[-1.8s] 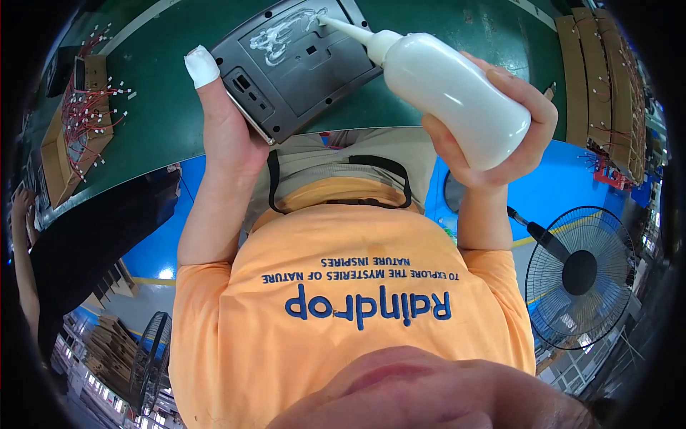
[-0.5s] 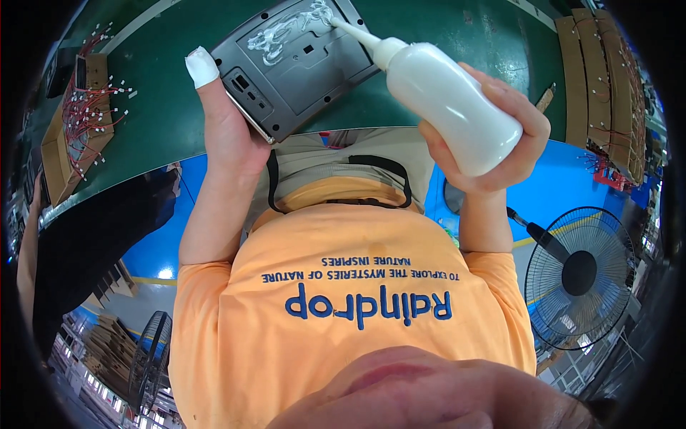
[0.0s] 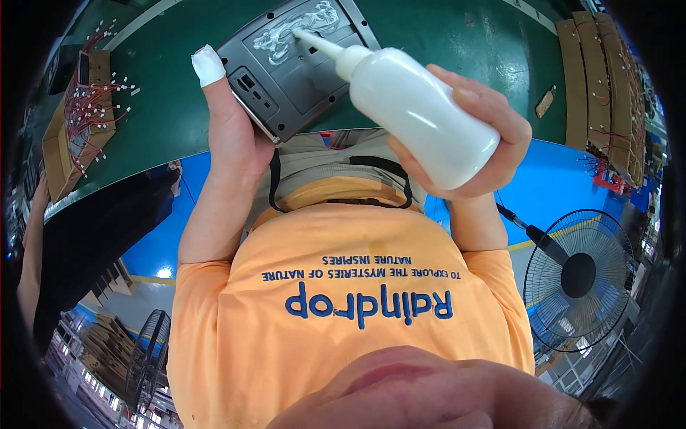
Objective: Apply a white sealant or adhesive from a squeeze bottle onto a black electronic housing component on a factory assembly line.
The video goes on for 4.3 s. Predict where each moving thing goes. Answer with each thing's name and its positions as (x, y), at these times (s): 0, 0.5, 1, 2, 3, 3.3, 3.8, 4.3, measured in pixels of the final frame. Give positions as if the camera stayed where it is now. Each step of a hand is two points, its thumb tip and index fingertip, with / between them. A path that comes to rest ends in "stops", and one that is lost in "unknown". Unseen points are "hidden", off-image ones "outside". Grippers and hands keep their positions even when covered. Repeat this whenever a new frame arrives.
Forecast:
white squeeze bottle: (422, 116) (440, 101) (467, 93) (498, 61) (429, 142) (430, 145) (426, 151) (442, 141)
right hand: (394, 141)/(469, 89) (401, 124)/(485, 75) (441, 119)/(518, 72) (539, 79)/(498, 41) (399, 176)/(476, 113) (405, 176)/(465, 115) (405, 182)/(451, 122) (417, 178)/(479, 109)

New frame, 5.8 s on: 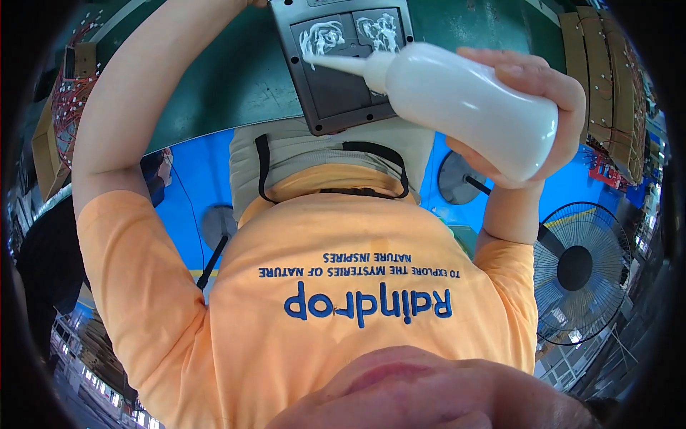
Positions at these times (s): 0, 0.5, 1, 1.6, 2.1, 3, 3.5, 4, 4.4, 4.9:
white squeeze bottle: (469, 107) (488, 111) (477, 100) (502, 114) (484, 117) (490, 110) (492, 77) (499, 24) (479, 5) (508, 15)
black electronic housing: (347, 56) (348, 54) (353, 53) (353, 52) (353, 51) (353, 49) (353, 51) (353, 27) outside hidden
left hand: outside/(388, 11) outside/(385, 8) outside/(388, 9) outside/(388, 8) outside/(390, 9) outside/(389, 7) outside/(387, 9) outside outside unknown
right hand: (446, 131)/(513, 65) (468, 139)/(526, 70) (461, 132)/(512, 59) (483, 141)/(541, 80) (466, 151)/(513, 71) (475, 144)/(520, 68) (473, 106)/(524, 30) (532, 24)/(490, 6) (524, 15)/outside (539, 30)/(503, 1)

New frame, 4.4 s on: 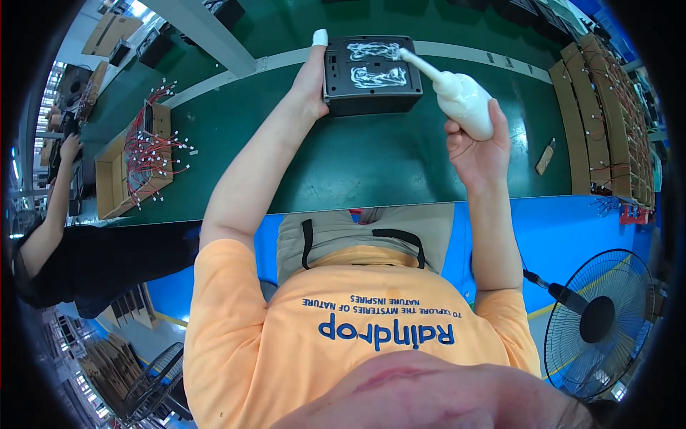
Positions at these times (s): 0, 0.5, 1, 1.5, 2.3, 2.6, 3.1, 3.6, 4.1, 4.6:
white squeeze bottle: (463, 103) (492, 100) (505, 98) (510, 104) (508, 97) (503, 94) (482, 119) (450, 126) (479, 173) (417, 216)
black electronic housing: (371, 73) (269, 5) outside outside outside outside outside outside hidden hidden
black electronic housing: hidden outside outside outside outside (331, 162) (334, 152) (342, 147) (346, 160) (347, 164)
left hand: (320, 33)/(355, 48) (232, 13)/(251, 5) outside outside outside (268, 115)/(309, 123) (274, 140)/(300, 131) (291, 132)/(321, 131) (271, 139)/(316, 133) (270, 143)/(320, 138)
right hand: (497, 100)/(465, 88) (518, 105)/(488, 87) (523, 107)/(497, 86) (524, 111)/(498, 92) (525, 108)/(503, 85) (522, 107)/(493, 81) (518, 133)/(477, 110) (484, 132)/(445, 116) (491, 194)/(496, 146) (398, 242)/(443, 197)

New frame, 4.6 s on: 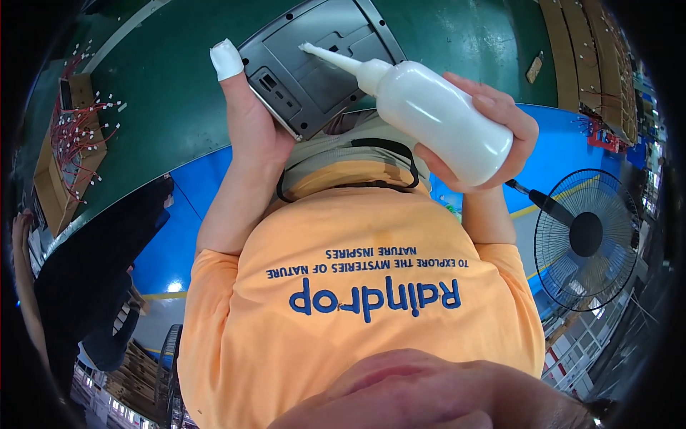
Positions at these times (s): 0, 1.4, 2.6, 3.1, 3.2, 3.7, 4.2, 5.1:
white squeeze bottle: (443, 120) (445, 123) (460, 119) (472, 102) (477, 101) (483, 108) (482, 94) (480, 101)
right hand: (413, 154)/(483, 97) (417, 158)/(492, 100) (435, 137)/(513, 94) (437, 127)/(519, 84) (441, 121)/(525, 83) (448, 126)/(524, 89) (451, 117)/(527, 84) (444, 122)/(526, 89)

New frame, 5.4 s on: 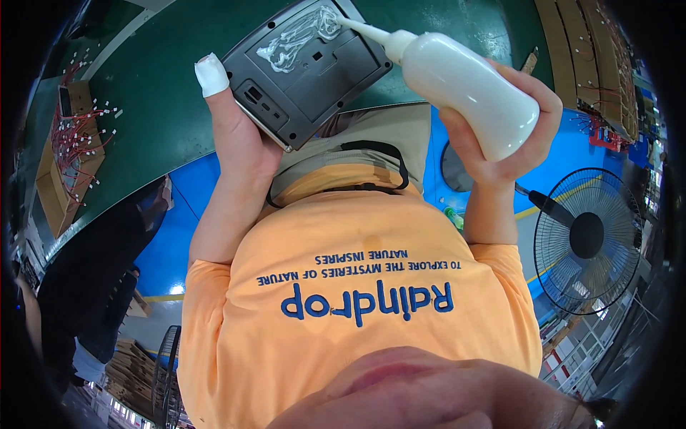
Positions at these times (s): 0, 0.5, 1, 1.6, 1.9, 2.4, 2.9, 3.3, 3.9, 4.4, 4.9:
white squeeze bottle: (469, 93) (515, 60) (450, 116) (432, 131) (437, 128) (443, 73) (452, 61) (444, 53) (454, 58) (436, 103) (438, 118)
black electronic housing: (304, 66) (303, 63) (287, 56) (287, 55) (289, 52) (288, 46) (288, 41) (289, 42) (293, 37) (315, 45) (314, 42)
left hand: (198, 66)/(259, 47) (196, 61)/(260, 40) (181, 56)/(241, 35) (181, 53)/(244, 34) (181, 50)/(245, 29) (208, 12)/(268, 9) (211, 23)/(263, 23) (215, 29)/(258, 25) (217, 13)/(260, 9) (226, 2)/(269, 2) (223, 2)/(261, 2)
right hand: (435, 116)/(513, 74) (561, 95)/(518, 42) (431, 150)/(494, 85) (404, 160)/(473, 104) (413, 157)/(484, 93) (463, 93)/(458, 48) (491, 64)/(446, 36) (485, 57)/(437, 31) (486, 68)/(447, 33) (413, 139)/(480, 70) (411, 152)/(472, 86)

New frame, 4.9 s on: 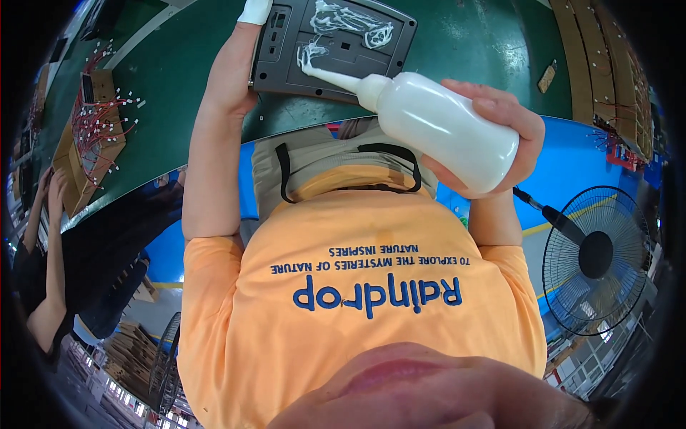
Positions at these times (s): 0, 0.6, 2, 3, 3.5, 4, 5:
white squeeze bottle: (447, 129) (449, 119) (463, 116) (478, 126) (463, 135) (466, 97) (469, 111)
black electronic housing: (334, 48) (336, 58) (346, 69) (345, 66) (345, 66) (344, 64) hidden
left hand: (246, 6)/(283, 6) outside outside/(366, 5) outside/(351, 4) outside/(355, 4) outside/(358, 4) unknown
right hand: (420, 161)/(481, 99) (424, 150)/(485, 86) (445, 149)/(493, 79) (460, 156)/(501, 88) (459, 160)/(495, 91) (447, 128)/(491, 52) (455, 137)/(491, 49)

